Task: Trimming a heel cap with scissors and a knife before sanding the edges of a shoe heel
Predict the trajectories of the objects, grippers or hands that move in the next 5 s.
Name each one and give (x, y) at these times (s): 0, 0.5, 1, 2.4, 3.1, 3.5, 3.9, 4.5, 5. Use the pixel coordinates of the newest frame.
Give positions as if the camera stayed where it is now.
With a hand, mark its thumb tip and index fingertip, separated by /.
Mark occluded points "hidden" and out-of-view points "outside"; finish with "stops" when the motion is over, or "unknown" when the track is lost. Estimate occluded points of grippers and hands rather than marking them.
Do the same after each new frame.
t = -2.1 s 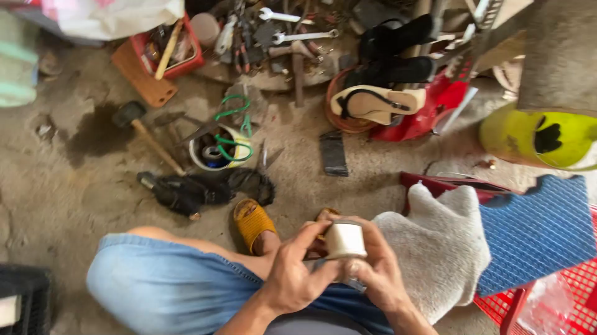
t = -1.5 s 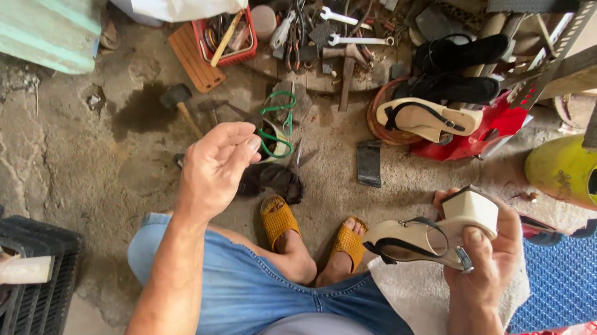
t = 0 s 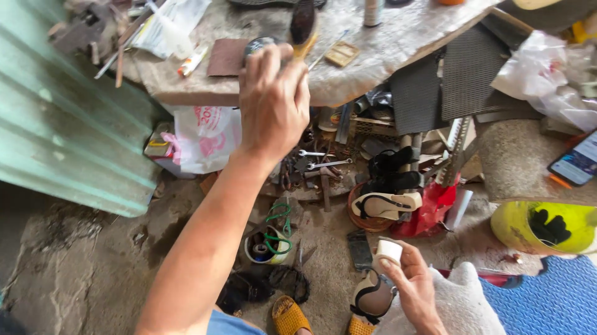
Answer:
cream block-heel sandal with black straps: (377, 284) (378, 284) (370, 323) outside outside outside outside outside outside
small square rubber heel cap: (391, 239) (381, 244) (378, 271) (353, 296) (368, 296) (341, 287) (331, 289) (340, 294) (342, 295)
thin pen refill: (327, 49) (309, 36) (258, 284) outside (297, 327) (307, 317) (289, 304) outside outside
left hand: (302, 75)/(300, 64) (280, 57)/(283, 61) (257, 326)/(250, 299) outside/(295, 329) outside/(345, 311) (316, 310)/(322, 300) (304, 305)/(312, 310) outside/(319, 304) outside/(281, 327)
right hand: (384, 263)/(390, 243) (373, 269)/(377, 248) (389, 305)/(376, 274) outside/(351, 296) outside/(372, 298) (361, 307)/(334, 284) (340, 310)/(324, 287) (359, 330)/(343, 298) outside/(350, 295)

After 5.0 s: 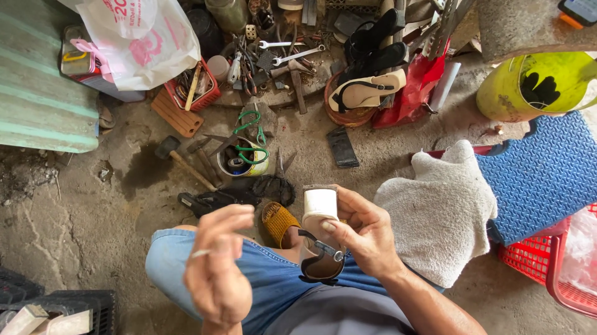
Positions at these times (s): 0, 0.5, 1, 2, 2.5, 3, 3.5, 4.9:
cream block-heel sandal with black straps: (322, 234) (321, 237) (323, 238) (335, 229) (350, 238) (360, 232) (363, 224) (325, 211)
small square rubber heel cap: (320, 187) (315, 195) (317, 195) (337, 185) (344, 176) (349, 171) (353, 164) (320, 182)
thin pen refill: (201, 253) (289, 234) (294, 232) (287, 226) (301, 215) (314, 217) (318, 210) (298, 218)
left hand: (219, 240)/(250, 227) (299, 235)/(302, 221) (305, 227)/(305, 218) (299, 221)/(298, 211) (309, 229)/(304, 218) (328, 228)/(323, 216) (329, 226)/(324, 212) (308, 225)/(305, 213)
right hand: (326, 226)/(329, 186) (320, 236)/(325, 195) (318, 237)/(324, 196) (338, 228)/(348, 185) (363, 211)/(354, 182) (370, 202)/(359, 180) (374, 194)/(358, 174) (319, 217)/(329, 180)

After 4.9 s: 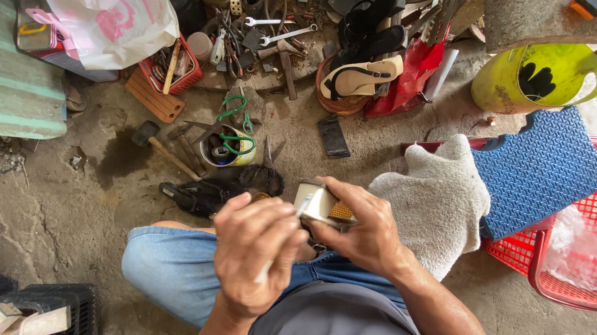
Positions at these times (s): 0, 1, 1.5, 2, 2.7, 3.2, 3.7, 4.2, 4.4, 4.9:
cream block-heel sandal with black straps: (316, 210) (313, 149) (312, 183) stops
small square rubber heel cap: (312, 182) (322, 112) (346, 85) (348, 90) (334, 90) (328, 97) (343, 126) (348, 178) (351, 188) (350, 198)
thin pen refill: (289, 228) (296, 159) hidden hidden (305, 157) stops
large scissors with black wrapped handles: (266, 173) (266, 173) (266, 173) (266, 173) (270, 170) (273, 173) (277, 186) (276, 223) (292, 231) (307, 243)
left hand: (300, 238)/(297, 223) (311, 151)/(303, 140) (315, 165)/(310, 166) (295, 154)/(290, 148) (276, 179)/(254, 175) (276, 184)/(269, 185) (289, 191)/(284, 170) (309, 246)/(302, 231) (311, 246)/(311, 225) (308, 270)/(301, 221)
right hand: (310, 220)/(322, 180) (342, 112)/(330, 110) (366, 75)/(343, 77) (365, 80)/(352, 79) (351, 79)/(335, 81) (326, 91)/(327, 90) (342, 121)/(338, 119) (339, 180)/(340, 174) (341, 187)/(346, 181) (339, 202)/(339, 195)

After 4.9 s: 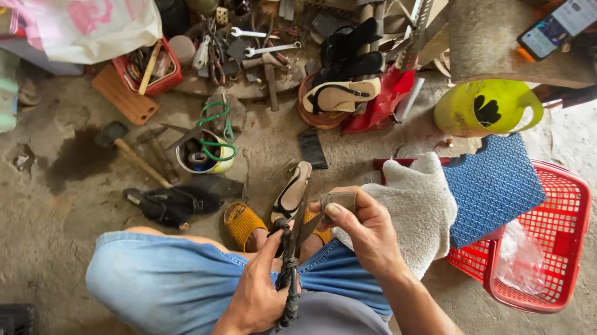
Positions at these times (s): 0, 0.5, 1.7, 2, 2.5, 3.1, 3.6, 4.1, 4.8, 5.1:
small square rubber heel cap: (339, 204) (331, 219) (326, 229) (324, 230) (321, 238) (325, 243) (326, 239) stops
large scissors with black wrapped handles: (292, 249) (302, 245) (304, 256) (302, 258) (303, 262) (303, 266) (305, 269) (307, 264) stops
left hand: (293, 276)/(287, 227) (298, 281)/(290, 228) (297, 297)/(289, 241) (293, 292)/(286, 247) (298, 299)/(287, 244) (299, 303)/(287, 250) (295, 299)/(289, 258) (301, 300)/(292, 252) (301, 297)/(293, 253) (298, 288)/(293, 269)
right hand: (329, 208)/(328, 201) (327, 224)/(320, 219) (321, 240)/(317, 240) (318, 240)/(316, 243) (317, 249)/(316, 248) (319, 256)/(315, 254) (321, 249)/(319, 254) (321, 250)/(319, 252) (318, 248)/(312, 251) (320, 247)/(317, 250)

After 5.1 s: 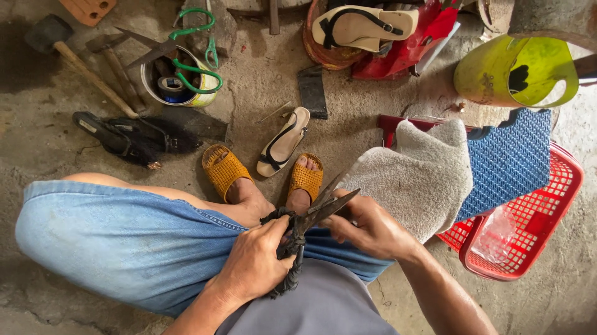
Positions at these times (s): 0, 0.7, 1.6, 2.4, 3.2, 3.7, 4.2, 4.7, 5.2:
small square rubber heel cap: (334, 209) (338, 212) hidden (350, 186) (345, 192) (339, 194) (343, 197) (340, 194) (352, 168)
large scissors with black wrapped handles: (302, 224) (302, 225) (300, 219) (300, 208) (314, 212) (312, 213) (313, 215) (310, 209) (273, 194)
left hand: (290, 253)/(287, 234) (295, 256)/(293, 217) (291, 230)/(290, 213) (296, 238)/(296, 197) (309, 245)/(304, 199) (308, 251)/(302, 200) (306, 245)/(306, 210) (305, 234)/(298, 222) (284, 218)/(283, 203)
right hand: (327, 220)/(321, 221) (328, 218)/(324, 219) (302, 244)/(299, 241) (343, 187)/(342, 185) (340, 199)/(334, 195) (334, 205)/(325, 204) (337, 204)/(327, 200) (334, 202)/(330, 197) (353, 167)/(354, 164)

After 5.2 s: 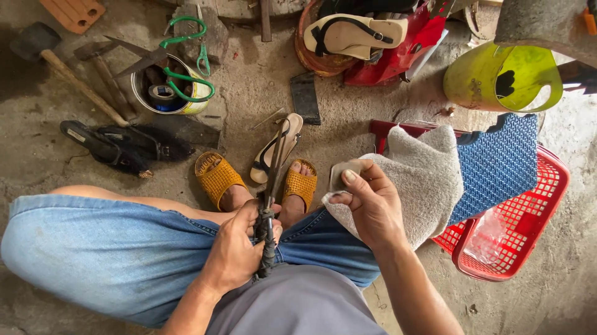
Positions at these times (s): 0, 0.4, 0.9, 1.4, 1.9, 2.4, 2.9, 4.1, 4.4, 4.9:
small square rubber heel cap: (346, 176) (335, 174) (336, 174) (418, 106) (426, 95) (423, 118) (478, 135) (418, 140) (400, 141) (306, 227)
large scissors with black wrapped handles: (268, 203) (284, 208) (286, 207) (258, 112) (237, 121) stops
gray rubber sheet strip: (192, 129) (192, 129) (192, 129) (192, 129) (192, 129) (192, 129) (192, 129) (59, 132) outside (255, 188)
left hand: (279, 227)/(277, 212) (282, 235)/(281, 202) (285, 234)/(278, 196) (258, 131)/(244, 124) (253, 148)/(243, 130) (105, 108)/(108, 100) (178, 132)/(161, 113) (18, 152)/(37, 163) outside (210, 241)/(205, 210)
right hand: (347, 175)/(348, 172) (340, 175)/(340, 163) (343, 174)/(340, 167) (416, 103)/(426, 101) (420, 94)/(435, 93) (431, 96)/(436, 105) (490, 120)/(483, 124) (483, 138)/(472, 131) (381, 150)/(410, 124) (297, 258)/(304, 202)

